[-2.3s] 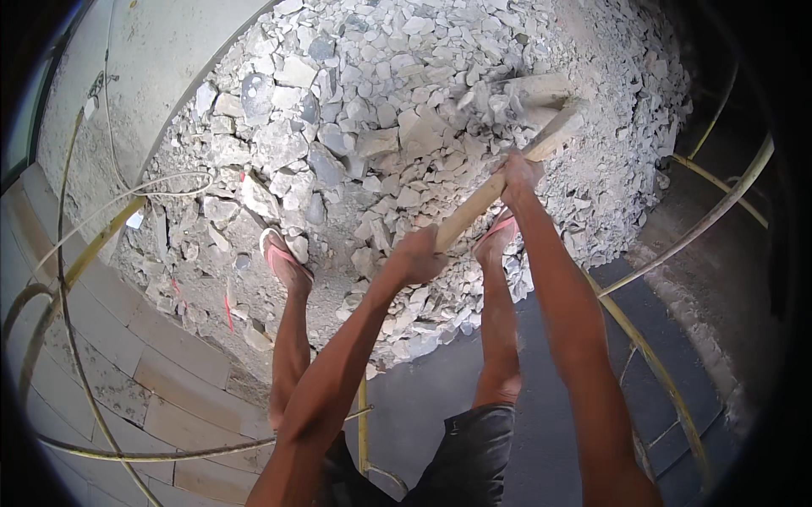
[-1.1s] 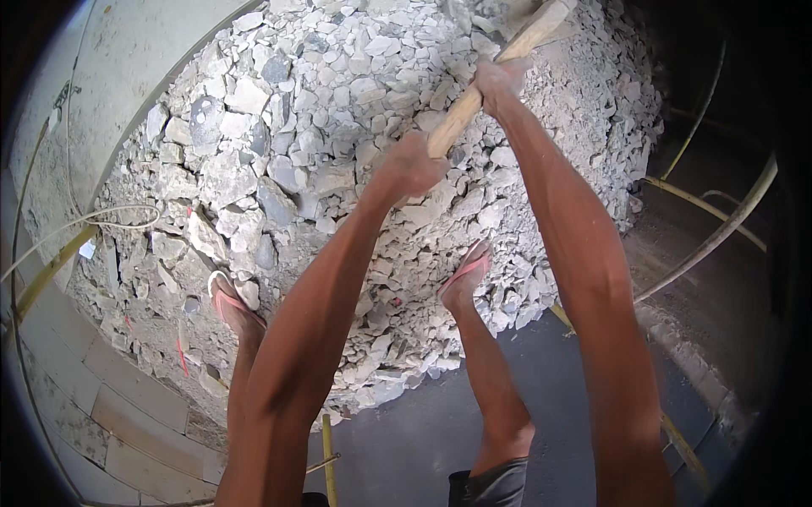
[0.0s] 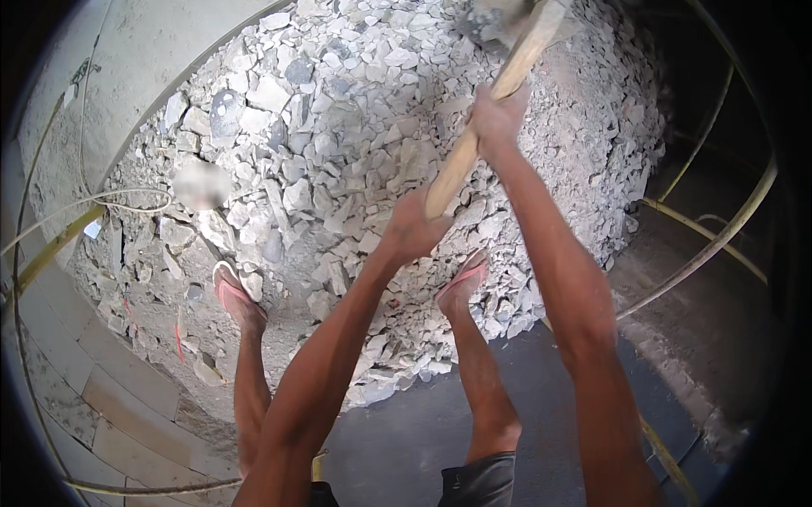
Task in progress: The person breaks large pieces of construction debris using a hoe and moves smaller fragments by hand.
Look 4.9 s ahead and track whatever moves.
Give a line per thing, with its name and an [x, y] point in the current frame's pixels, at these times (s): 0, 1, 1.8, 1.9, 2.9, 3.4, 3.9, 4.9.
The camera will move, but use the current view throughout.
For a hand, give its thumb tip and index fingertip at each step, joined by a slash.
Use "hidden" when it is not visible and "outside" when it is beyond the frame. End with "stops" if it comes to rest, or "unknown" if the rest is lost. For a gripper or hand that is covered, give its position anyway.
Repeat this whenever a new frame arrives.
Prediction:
wooden-handled hoe: [500, 91] [245, 191] [442, 185] [441, 190] [543, 212] [426, 286] [471, 290] [426, 302]
left hand: [447, 220]/[438, 206] [253, 361]/[252, 354] [380, 294]/[373, 283] [372, 302]/[365, 293] [476, 292]/[465, 281] [318, 366]/[317, 356] [397, 410]/[391, 397] [343, 415]/[339, 403]
right hand: [479, 88]/[503, 85] [234, 235]/[261, 202] [427, 176]/[428, 180] [420, 184]/[422, 189] [525, 205]/[526, 208] [397, 281]/[400, 286] [441, 314]/[455, 302] [396, 305]/[415, 298]

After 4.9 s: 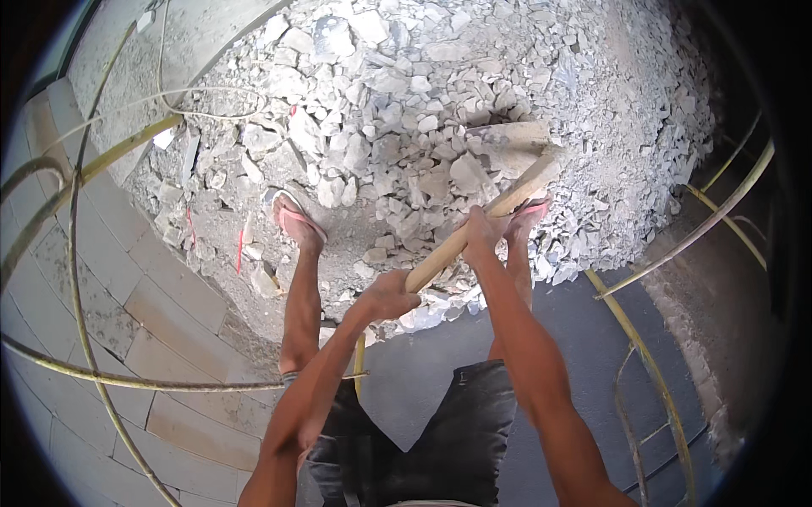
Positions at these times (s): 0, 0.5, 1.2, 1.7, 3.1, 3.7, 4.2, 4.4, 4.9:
wooden-handled hoe: [497, 207] [395, 206] [287, 122] [333, 100] [326, 112] [328, 109] [335, 112] [322, 120] [330, 114]
large blue-gray concrete chunk: hidden [428, 216] [382, 208] [283, 161] stops
pale gray rubble stone: hidden hidden hidden [523, 175] [486, 206] hidden hidden hidden hidden
left hand: [415, 301]/[411, 293] [320, 344]/[318, 330] [266, 164]/[252, 173] [291, 167]/[273, 180] [300, 169]/[275, 176] [296, 171]/[276, 183] [311, 169]/[288, 187] stops
right hand: [469, 211]/[483, 211] [373, 242]/[389, 227] [368, 227]/[404, 205] [421, 202]/[443, 177] [479, 225]/[492, 208] [416, 165]/[445, 143] [426, 150]/[421, 126] [411, 168]/[407, 142] [381, 196]/[381, 180]

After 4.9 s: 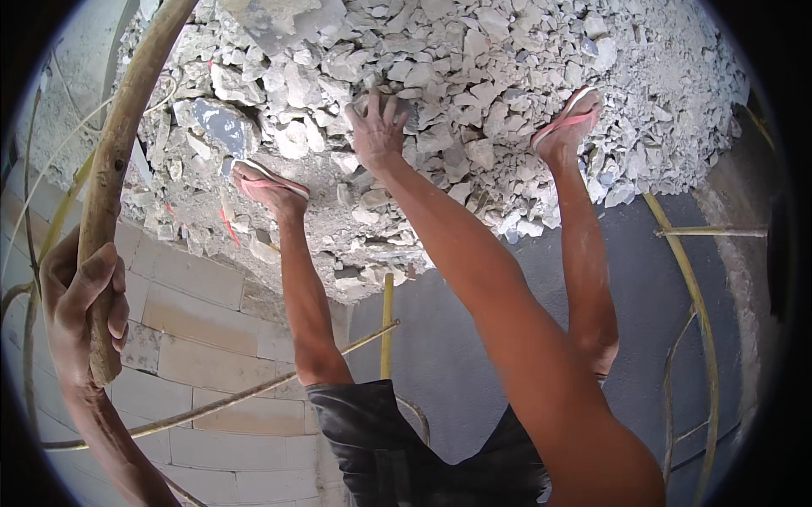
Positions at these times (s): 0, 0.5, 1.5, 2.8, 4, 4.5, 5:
wooden-handled hoe: [127, 108] [147, 64] [164, 39] [184, 22] [203, 15] [369, 94] [641, 84]
small blue-faced concrete chunk: [374, 112] [405, 117] [405, 117] [405, 117] [405, 117] [405, 117] hidden
left hand: [110, 242]/[119, 259] [105, 250]/[113, 219] [107, 262]/[117, 253] [165, 256]/[165, 267] [166, 224]/[168, 221] [385, 326]/[363, 291] [498, 285]/[503, 233]
right hand: [358, 126]/[353, 106] [430, 218]/[429, 190] [567, 30]/[592, 8] [569, 72]/[551, 49] [576, 228]/[588, 216] [316, 144]/[358, 122] [625, 97]/[621, 86]

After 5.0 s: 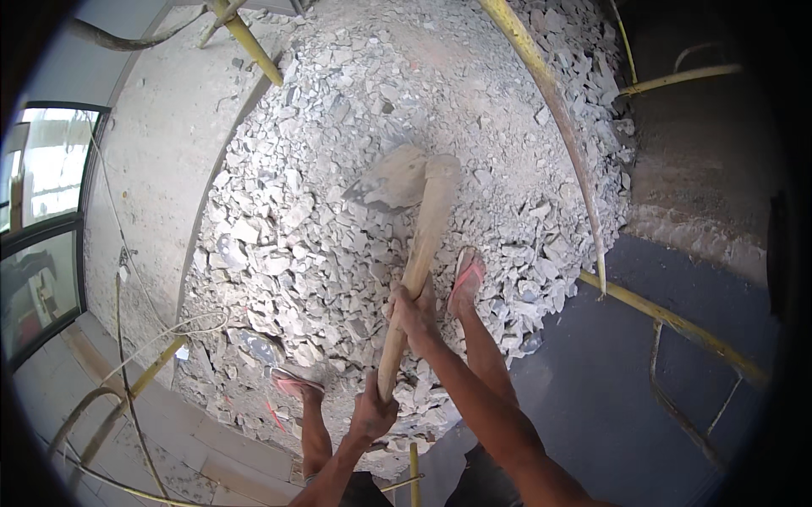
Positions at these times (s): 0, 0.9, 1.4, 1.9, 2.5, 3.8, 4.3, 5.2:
wooden-handled hoe: [419, 260] [366, 88] [374, 207] [389, 154] [329, 102] [283, 197] [362, 156] [421, 307]
left hand: [389, 398]/[379, 372] [354, 163]/[347, 166] [375, 325]/[366, 317] [366, 266]/[355, 255] [316, 169]/[310, 160] [228, 281]/[229, 270] [315, 244]/[314, 230] [388, 417]/[386, 405]
right hand: [393, 284]/[403, 274] [421, 213]/[417, 197] [353, 241]/[358, 239] [366, 172]/[370, 176] [332, 94]/[339, 103] [257, 206]/[279, 208] [355, 157]/[366, 159] [396, 330]/[410, 325]

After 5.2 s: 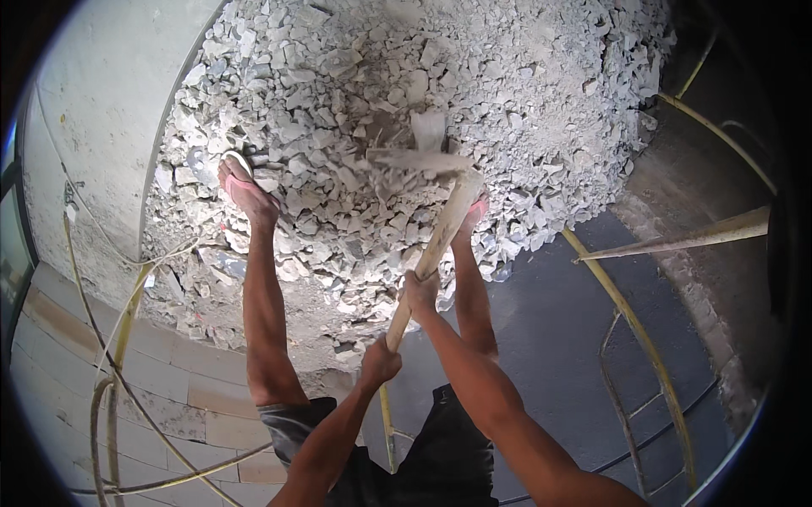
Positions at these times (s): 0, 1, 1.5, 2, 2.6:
wooden-handled hoe: [435, 247] [507, 212] [348, 197] [91, 218] [90, 214]
left hand: [398, 355]/[393, 341] [463, 322]/[460, 314] [355, 345]/[348, 335] [117, 288]/[120, 296] [85, 279]/[85, 287]
right hand: [409, 270]/[420, 263] [470, 237]/[481, 228] [594, 279]/[616, 223] unknown

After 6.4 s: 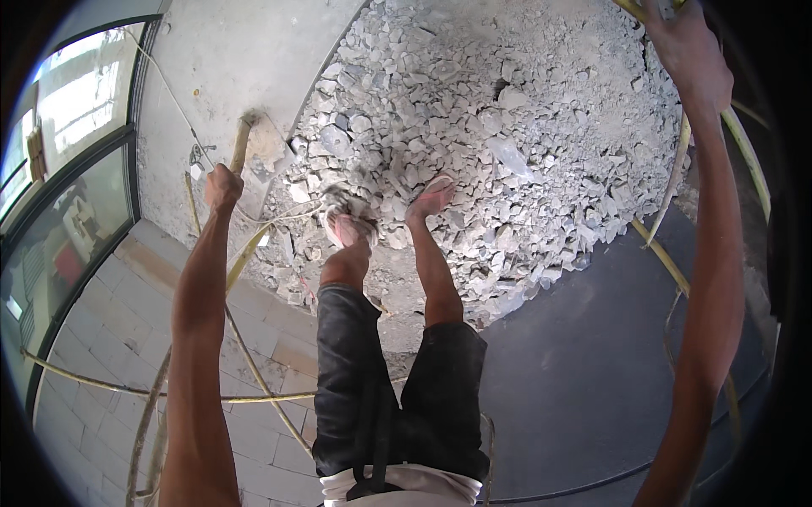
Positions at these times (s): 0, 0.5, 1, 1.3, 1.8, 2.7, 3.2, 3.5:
left hand: [235, 174]/[226, 175] [248, 158]/[241, 155] [250, 166]/[243, 164] [236, 175]/[226, 178] [229, 177]/[222, 182] [224, 180]/[218, 191] [231, 179]/[226, 194] [229, 180]/[225, 194]

